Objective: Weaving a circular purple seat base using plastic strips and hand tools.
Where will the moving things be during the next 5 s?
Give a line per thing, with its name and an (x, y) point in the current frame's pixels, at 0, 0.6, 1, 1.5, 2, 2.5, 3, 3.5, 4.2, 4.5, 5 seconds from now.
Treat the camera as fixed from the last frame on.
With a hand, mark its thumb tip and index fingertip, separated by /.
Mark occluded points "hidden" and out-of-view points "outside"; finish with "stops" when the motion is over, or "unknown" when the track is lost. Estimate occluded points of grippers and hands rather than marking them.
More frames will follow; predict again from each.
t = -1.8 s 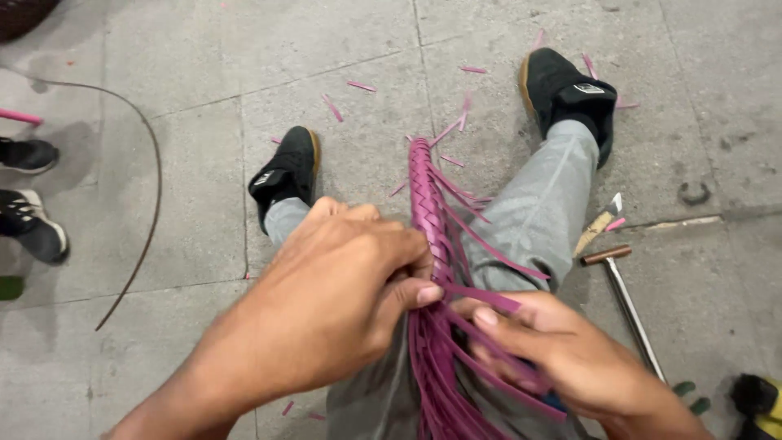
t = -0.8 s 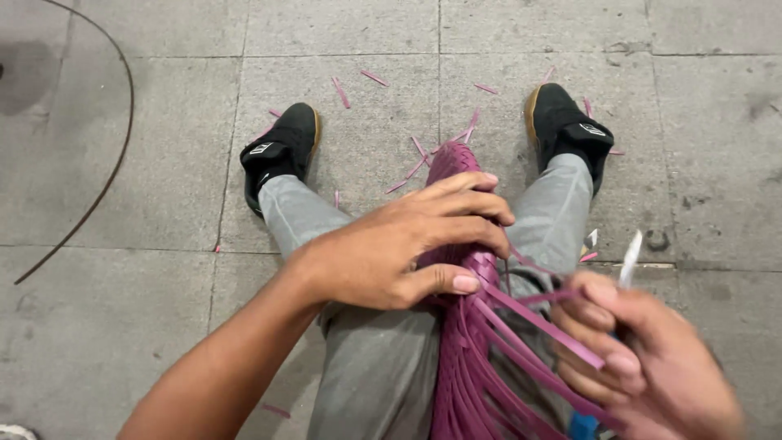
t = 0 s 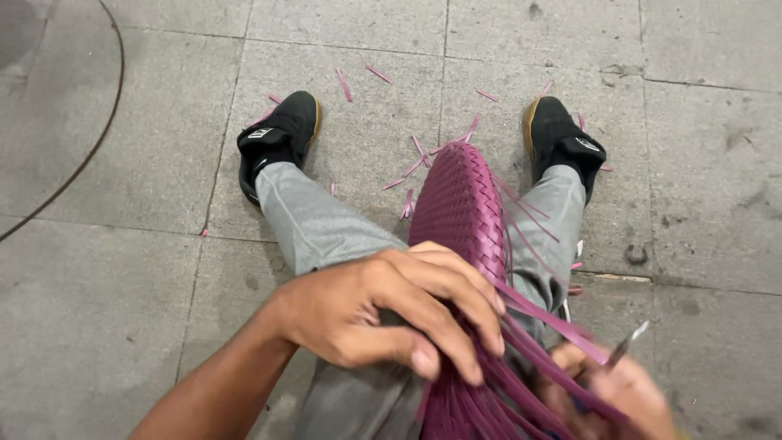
round purple woven seat base: (459, 263) (463, 292) (468, 298) (476, 276) (487, 280) (491, 286) (478, 290) (454, 263) (415, 274) (416, 261) (464, 270)
blue-handled weaving awl: (605, 370) (627, 370) (545, 242) (638, 325) (558, 354) (559, 298) (605, 310) (684, 345) (528, 213) (528, 217) (622, 352)
left hand: (442, 383)/(461, 375) (465, 284)/(460, 282) (490, 302)/(466, 277) (493, 296)/(468, 291) (511, 295)/(479, 290) (523, 284)/(504, 279) (487, 277)/(475, 252) (431, 343)/(440, 331) (435, 316)/(415, 307) (437, 303)/(424, 297) (467, 305)/(458, 300)
right hand: (601, 366)/(563, 366) (548, 346)/(555, 315) (482, 228)/(489, 220) (555, 318)/(558, 308) (523, 325)/(497, 326) (537, 296)/(509, 301) (547, 317)/(545, 312) (658, 321)/(634, 331) (464, 236)/(466, 256) (452, 235)/(457, 256) (576, 349)/(577, 369)

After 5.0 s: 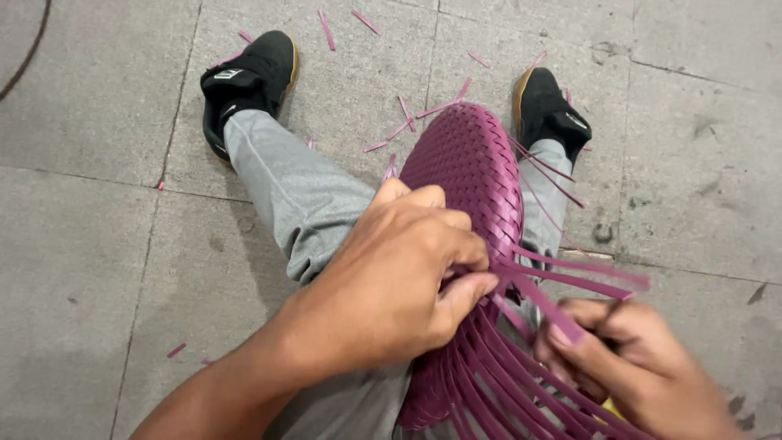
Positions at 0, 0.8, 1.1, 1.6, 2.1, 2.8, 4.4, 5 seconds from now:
round purple woven seat base: (467, 251) (466, 249) (471, 252) (466, 251) (442, 235) (390, 199) (438, 95) (438, 95)
blue-handled weaving awl: (605, 336) (579, 312) (643, 356) (656, 320) (555, 321) (634, 322) (588, 272) (649, 285)
left hand: (490, 290)/(476, 283) (476, 299)/(463, 260) (388, 244)/(378, 194) (381, 242)/(385, 227) (445, 369)/(433, 263) (396, 193)/(405, 126) (359, 238)/(375, 208) outside
right hand: (563, 333)/(559, 350) (543, 302)/(541, 300) (596, 332)/(588, 322) (634, 277)/(616, 288) (497, 307)/(502, 270) (573, 289)/(560, 266) (559, 270)/(551, 254) unknown

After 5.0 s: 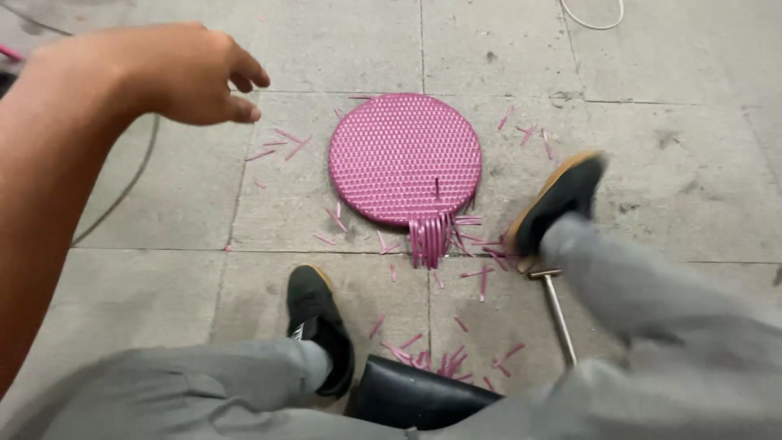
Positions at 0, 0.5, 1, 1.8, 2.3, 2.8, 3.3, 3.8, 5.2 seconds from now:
round purple woven seat base: (406, 160) (406, 160) (400, 135) (452, 145) (456, 158) (485, 179) (500, 63) (487, 178) (418, 123)
blue-handled weaving awl: (625, 272) (673, 277) (555, 250) (558, 216) stops
left hand: (251, 117)/(251, 79) (355, 220)/(350, 221) (411, 246)/(413, 250) (400, 163)/(395, 161) (383, 108)/(381, 128) (423, 103)/(416, 114) (427, 112)/(439, 125) (430, 119)/(422, 100) (406, 172)/(407, 142)

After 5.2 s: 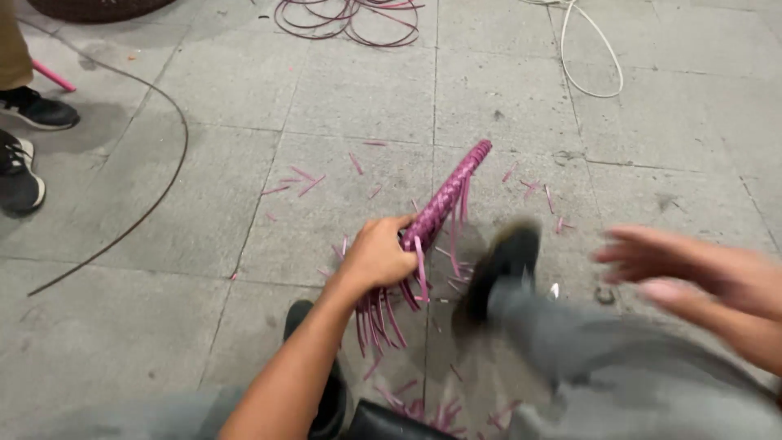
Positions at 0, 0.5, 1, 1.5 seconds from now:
round purple woven seat base: (428, 226) (428, 261) (443, 286) (429, 263)
left hand: (413, 248)/(417, 217) (417, 271)/(421, 253) (421, 292)/(427, 266) (424, 284)/(419, 249)
right hand: (637, 301)/(600, 245) (509, 302)/(489, 282) (460, 212)/(459, 243) (455, 252)/(463, 252)

